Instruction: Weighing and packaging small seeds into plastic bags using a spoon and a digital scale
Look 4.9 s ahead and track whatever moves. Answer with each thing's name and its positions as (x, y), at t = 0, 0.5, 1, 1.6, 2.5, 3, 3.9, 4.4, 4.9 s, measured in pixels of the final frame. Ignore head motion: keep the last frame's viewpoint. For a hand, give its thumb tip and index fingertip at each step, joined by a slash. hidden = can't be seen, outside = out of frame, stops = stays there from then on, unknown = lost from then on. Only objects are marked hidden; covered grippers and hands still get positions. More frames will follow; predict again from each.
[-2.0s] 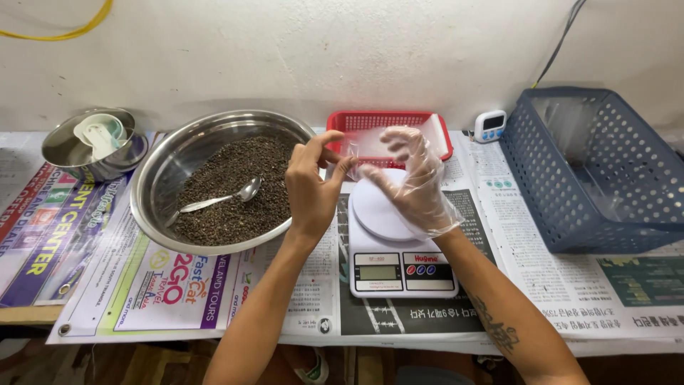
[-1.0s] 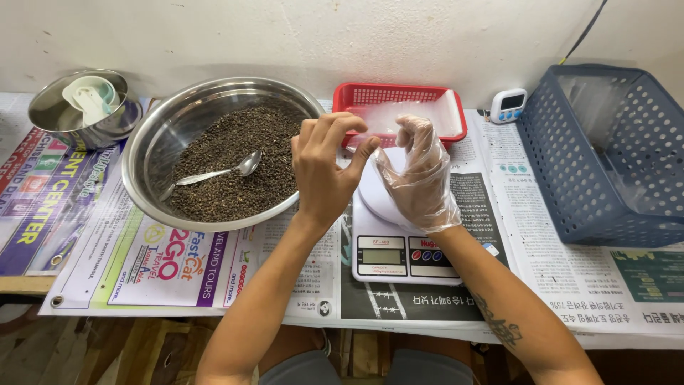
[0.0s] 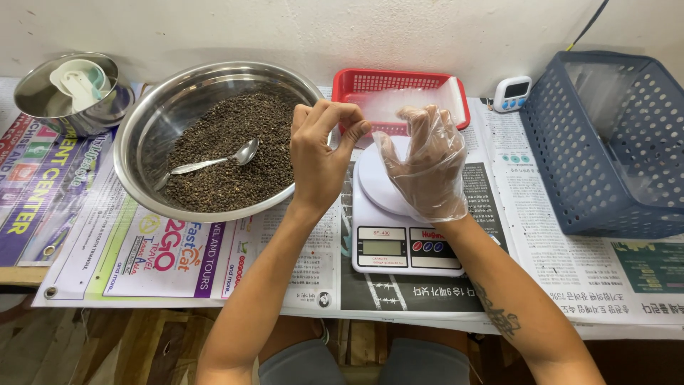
small clear plastic bag: (387, 115) (390, 116) (381, 113) (377, 113) (369, 117) (370, 112) (367, 102) (370, 104) (374, 111)
left hand: (372, 121)/(362, 123) (377, 127)/(374, 125) (364, 118)/(365, 122) (360, 117)/(357, 121) (343, 107)/(343, 116) (340, 103)/(341, 110) (373, 137)/(352, 75) (345, 108)/(334, 85) (358, 115)/(341, 116)
right hand: (384, 132)/(400, 120) (390, 130)/(403, 118) (370, 135)/(412, 106) (385, 134)/(396, 100) (369, 142)/(399, 98) (401, 115)/(409, 116) (393, 125)/(396, 133) (402, 120)/(411, 118) (405, 116)/(416, 115)

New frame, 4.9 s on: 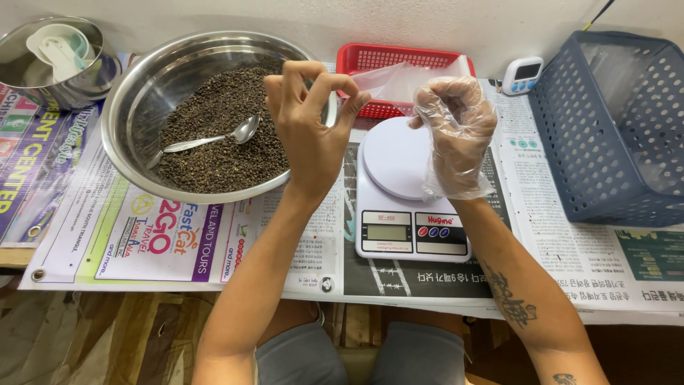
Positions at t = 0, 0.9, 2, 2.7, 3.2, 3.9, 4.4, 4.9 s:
small clear plastic bag: (387, 86) (386, 86) (392, 88) (394, 87) (385, 92) (322, 70) (256, 66) (253, 63)
left hand: (370, 89)/(351, 90) (352, 80)/(353, 91) (371, 91)/(355, 97) (382, 100)/(382, 106) (387, 105)/(394, 118) (253, 72)/(255, 64) (199, 132)/(210, 126) (194, 148)/(197, 133)
right hand: (419, 92)/(431, 92) (425, 90)/(431, 90) (432, 86)/(456, 76) (377, 127)/(409, 72) (377, 118)/(408, 82) (315, 76)/(335, 68) (253, 82)/(263, 59) (251, 80)/(266, 58)

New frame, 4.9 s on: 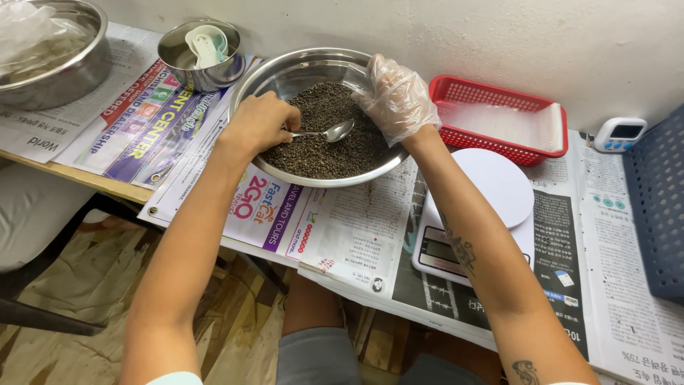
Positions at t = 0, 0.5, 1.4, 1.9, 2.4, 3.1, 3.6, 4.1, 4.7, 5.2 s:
small clear plastic bag: (360, 78) (362, 80) (359, 82) (359, 81) (358, 82) (359, 83) (360, 82) (359, 83) (355, 87) (351, 92)
metal spoon: (315, 134) (305, 109) (302, 92) (298, 98) (294, 104) (316, 127) (311, 98) (275, 95) (280, 106) (287, 90)
left hand: (289, 140)/(295, 128) (272, 79)/(279, 80) (278, 84)/(274, 81) (278, 96)/(271, 99) (287, 96)/(265, 109) (309, 122)/(287, 116) (302, 92)/(272, 87) (269, 87)/(239, 84) (273, 97)/(245, 93) (281, 85)/(253, 85)
right hand: (354, 92)/(372, 76) (355, 91)/(374, 77) (355, 94)/(374, 79) (354, 96)/(375, 76) (355, 98)/(373, 80) (356, 96)/(375, 77) (355, 95)/(375, 76) (357, 97)/(375, 76) (355, 101)/(374, 84) (351, 107)/(366, 84)

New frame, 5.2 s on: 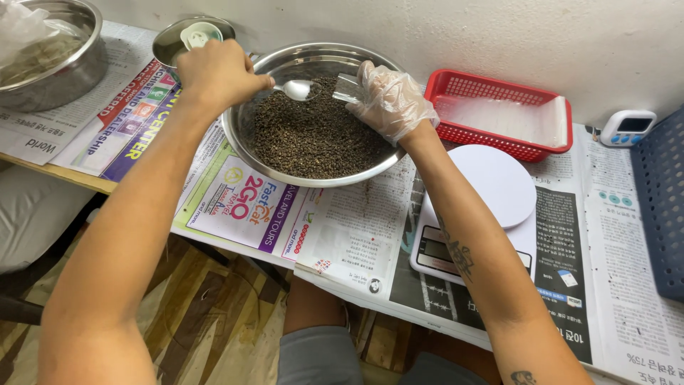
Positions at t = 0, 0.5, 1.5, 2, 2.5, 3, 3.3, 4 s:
small clear plastic bag: (348, 89) (350, 87) (345, 89) (347, 92) (348, 90) (350, 87) (349, 88) (393, 70)
metal spoon: (282, 88) (307, 75) (262, 92) (287, 104) (287, 67) (300, 64) (301, 62) (285, 70)
left hand: (277, 83)/(248, 83) (299, 63)/(271, 46) (243, 68)/(245, 62) (286, 97)/(255, 77) (286, 62)/(255, 56) (296, 59)/(269, 54) (293, 55)/(269, 50) (281, 65)/(249, 64)
right hand: (348, 104)/(364, 80) (344, 105)/(363, 82) (369, 82)/(352, 59) (367, 86)/(362, 78) (342, 103)/(362, 82) (338, 102)/(364, 79) (339, 102)/(365, 78) (388, 35)/(380, 65)

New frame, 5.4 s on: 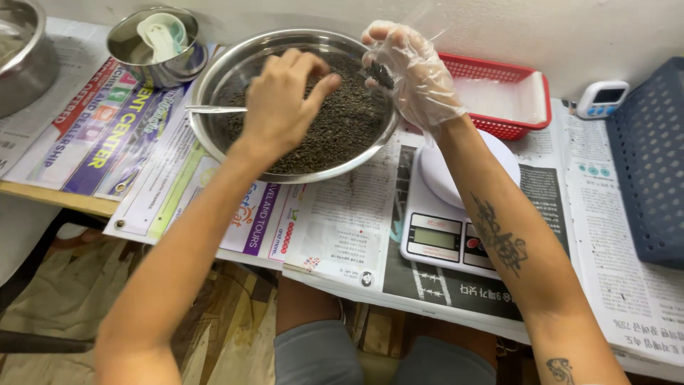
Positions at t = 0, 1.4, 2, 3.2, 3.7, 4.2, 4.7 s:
small clear plastic bag: (387, 59) (471, 139) (469, 144) (469, 158) (473, 153) stops
left hand: (336, 85)/(324, 75) (468, 151)/(469, 143) (462, 149)/(466, 143) (480, 161)/(477, 144) (485, 240)/(471, 236) (468, 247)/(455, 243) (476, 250)/(461, 245)
right hand: (395, 36)/(375, 35) (474, 142)/(480, 131) (474, 140)/(479, 131) (480, 145)/(492, 124) (486, 153)/(496, 127) (494, 150)/(504, 120) (488, 152)/(494, 126)

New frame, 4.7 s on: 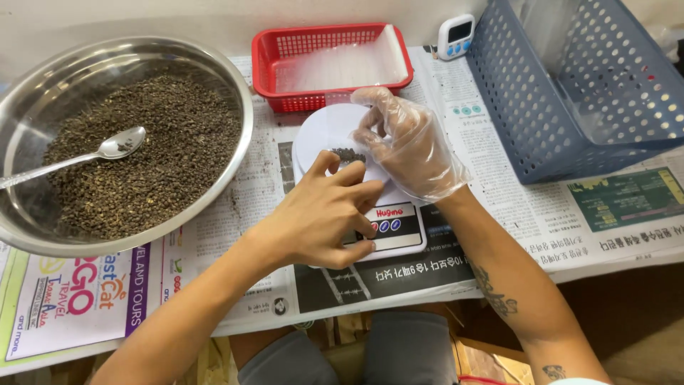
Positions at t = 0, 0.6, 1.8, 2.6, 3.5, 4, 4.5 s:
small clear plastic bag: (346, 134) (343, 141) (345, 149) (322, 142) (351, 132) (339, 126) (355, 122)
left hand: (373, 244)/(360, 242) (319, 133)/(308, 102) (330, 144)/(305, 114) (307, 130)/(310, 130) (334, 146)/(335, 137) (337, 141)/(333, 136) (345, 146)/(336, 130)
right hand: (357, 133)/(350, 106) (347, 136)/(348, 102) (385, 98)/(376, 91) (342, 142)/(348, 102) (345, 132)/(340, 121) (337, 140)/(340, 120) (348, 124)/(349, 112)

